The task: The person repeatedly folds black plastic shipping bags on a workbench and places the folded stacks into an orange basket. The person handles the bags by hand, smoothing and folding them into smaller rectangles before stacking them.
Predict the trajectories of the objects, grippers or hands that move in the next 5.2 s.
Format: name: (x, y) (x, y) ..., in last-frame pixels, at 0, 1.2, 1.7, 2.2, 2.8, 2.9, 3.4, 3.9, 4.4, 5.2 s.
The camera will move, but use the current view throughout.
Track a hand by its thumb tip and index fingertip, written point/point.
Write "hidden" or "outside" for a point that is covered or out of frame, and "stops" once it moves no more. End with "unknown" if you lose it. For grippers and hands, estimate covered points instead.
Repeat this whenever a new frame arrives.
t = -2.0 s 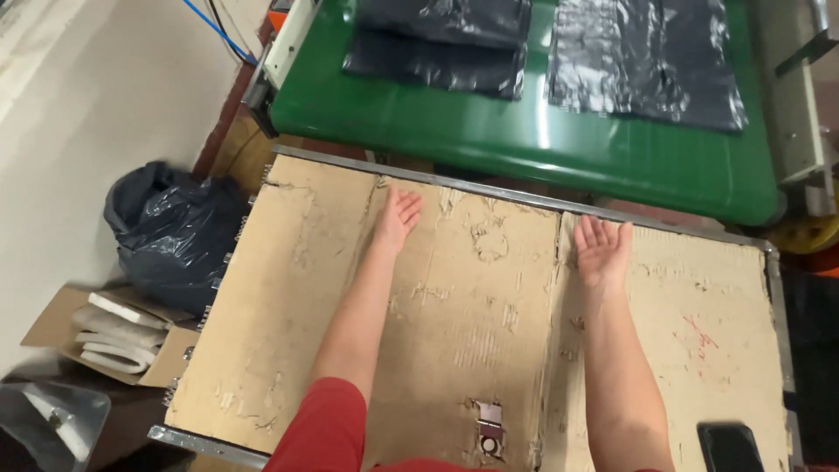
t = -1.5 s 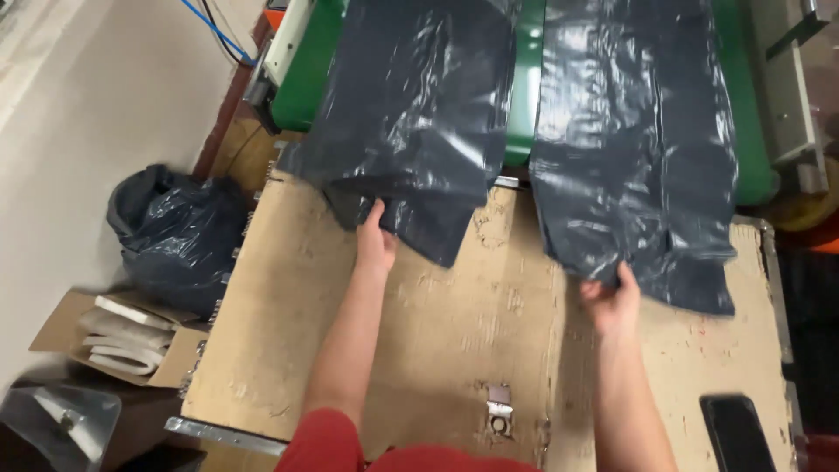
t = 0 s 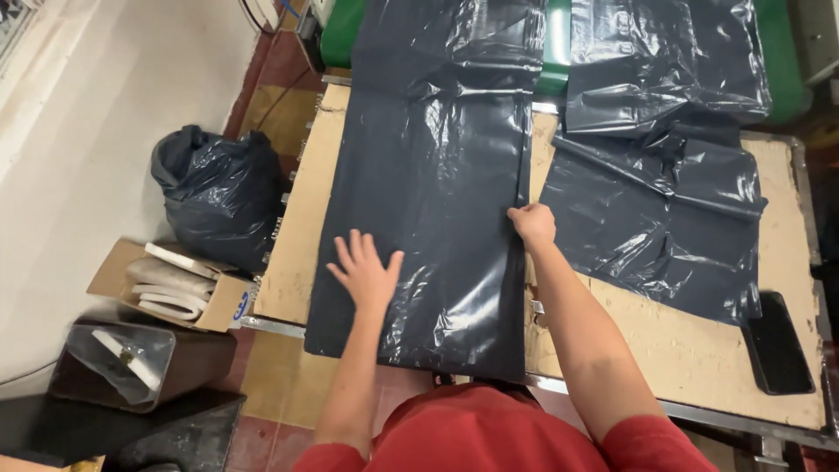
black plastic bag: (433, 190) (434, 187) (461, 395) (458, 223) (465, 219) (467, 220) (468, 231) (459, 275) (451, 281) (449, 300)
left hand: (399, 257)/(367, 237) (375, 358)/(371, 336) outside (309, 133)/(344, 139) (379, 170)/(366, 174) (380, 169)/(366, 171) (390, 168)/(439, 185) (372, 229)/(364, 222) (450, 284)/(439, 249) (427, 286)/(428, 310)
right hand: (512, 214)/(516, 217) (508, 265)/(507, 240) outside/(646, 457) (548, 160)/(549, 159) (530, 149)/(547, 127) (521, 147)/(541, 111) (522, 186)/(531, 177) (553, 311)/(542, 303) (440, 281)/(443, 242) (469, 352)/(472, 363)

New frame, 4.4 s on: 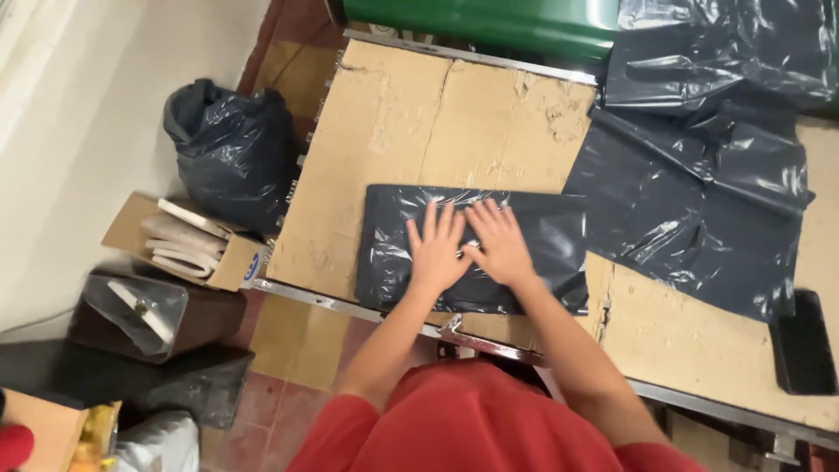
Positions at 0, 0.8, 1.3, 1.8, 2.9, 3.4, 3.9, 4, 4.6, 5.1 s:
black plastic bag: (472, 249) (468, 268) (424, 243) (411, 240) stops
black plastic bag: (701, 144) (701, 144) (701, 144) (688, 138) (733, 153) (685, 208) (667, 308) (681, 298) (620, 243) (628, 235)
left hand: (470, 253)/(461, 215) (447, 252)/(445, 277) (378, 222)/(362, 215) (605, 197)/(586, 175) (638, 293)/(640, 281) (553, 279)/(577, 282) (652, 442)/outside (700, 350)/(708, 346) (614, 148)/(591, 142) (642, 159)/(638, 137)
right hand: (460, 248)/(466, 208) (485, 322)/(486, 334) (631, 282)/(637, 275) (768, 230)/(820, 239) (838, 220)/(825, 218) (753, 367)/(791, 349) outside outside (781, 174)/(783, 178) (757, 166)/(800, 163)

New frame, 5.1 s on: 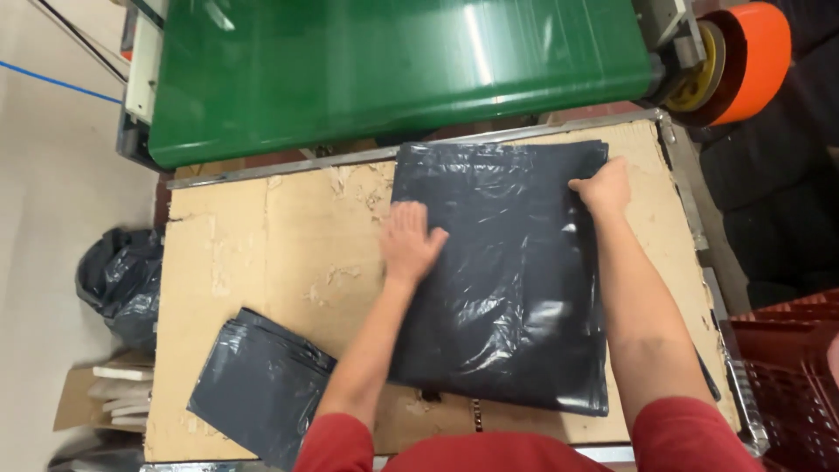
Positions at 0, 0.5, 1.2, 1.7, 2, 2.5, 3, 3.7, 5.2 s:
black plastic bag: (501, 275) (485, 329) (471, 356) (500, 396) (529, 379) (540, 373) outside (234, 395) outside
left hand: (442, 234)/(428, 217) (393, 216)/(433, 224) (415, 392)/(402, 359) (485, 421)/(479, 410) (483, 316)/(477, 334) (503, 322)/(483, 306) outside (200, 362)/(192, 364) outside
right hand: (570, 187)/(607, 172) (558, 308)/(558, 300) (529, 396)/(534, 378) (464, 442)/(467, 419) (552, 418)/(544, 417) (563, 402)/(557, 401) (498, 395)/(506, 364) (302, 382)/(310, 363) outside

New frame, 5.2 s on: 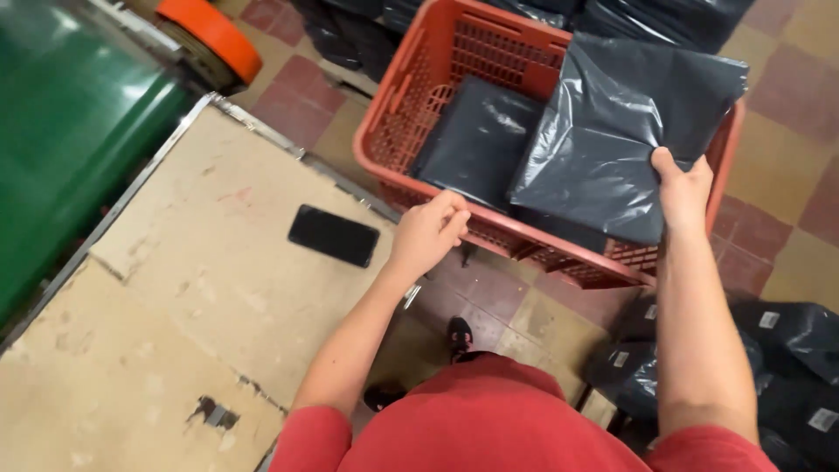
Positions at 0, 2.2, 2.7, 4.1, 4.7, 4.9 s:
left hand: (462, 214)/(460, 221) (197, 377)/(205, 372) (3, 404)/(24, 397) outside outside outside
right hand: (653, 151)/(663, 141) (374, 161)/(358, 128) (120, 268)/(131, 262) outside (110, 406)/(129, 371) (153, 427)/(168, 390)

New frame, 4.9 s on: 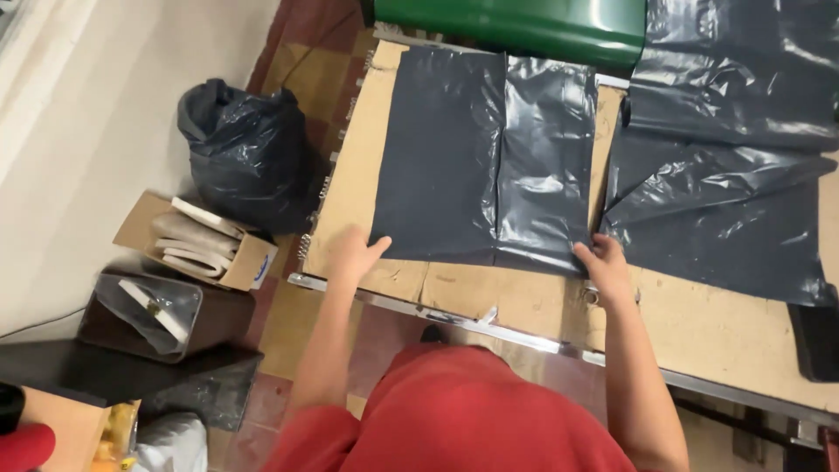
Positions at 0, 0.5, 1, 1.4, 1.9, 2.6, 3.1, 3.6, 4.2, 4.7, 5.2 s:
black plastic bag: (488, 160) (486, 157) (495, 162) (494, 158) (488, 166) (487, 161) (482, 171) (488, 184) (479, 214) (477, 222) (469, 231)
left hand: (391, 240)/(369, 247) (388, 237)/(376, 239) (382, 248)/(384, 239) (377, 229)/(373, 230) (384, 253)/(376, 234) (456, 196)/(443, 167) (489, 146)/(485, 137) (421, 126)/(447, 140) (395, 171)/(377, 154) (452, 228)/(436, 189) (431, 317)/(423, 312)
right hand: (577, 242)/(598, 235) (558, 273)/(573, 275) (574, 277)/(580, 277) (577, 275)/(583, 274) (576, 284)/(581, 278) (500, 205)/(512, 174) (549, 113)/(574, 71) (550, 154)/(556, 141) (543, 274)/(544, 249) (500, 228)/(523, 190) (440, 322)/(436, 287)

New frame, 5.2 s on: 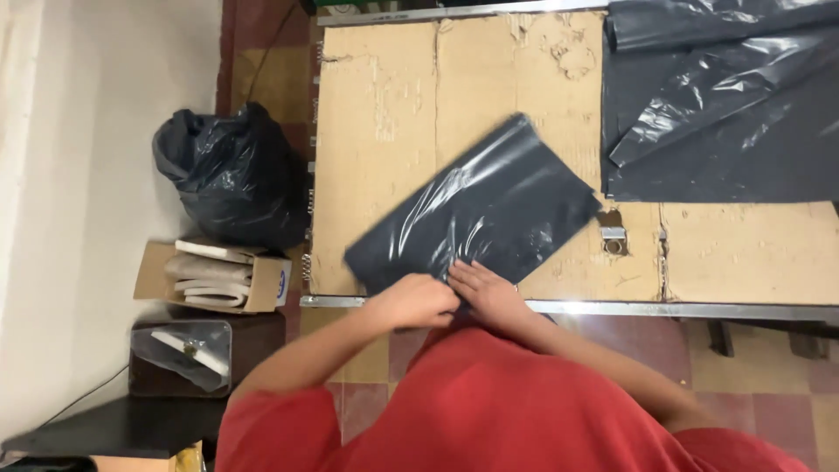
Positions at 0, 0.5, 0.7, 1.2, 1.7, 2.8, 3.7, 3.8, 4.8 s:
black plastic bag: (472, 212) (519, 202) (485, 207) (446, 207) stops
black plastic bag: (721, 94) (721, 94) (721, 94) (669, 89) (630, 97) (662, 83) (654, 249) (657, 255) (608, 177)
left hand: (453, 311)/(443, 307) (457, 194)/(448, 194) (428, 190)/(417, 187) (657, 137)/(651, 118) (740, 85)/(716, 81) (696, 226)/(706, 180) outside outside/(832, 403) (587, 80)/(568, 87)
right hand: (464, 312)/(451, 278) (557, 233)/(539, 237) (594, 238)/(577, 238) (837, 132)/outside (818, 122)/(834, 127) (804, 139)/(822, 111) outside outside (786, 80)/(797, 83)

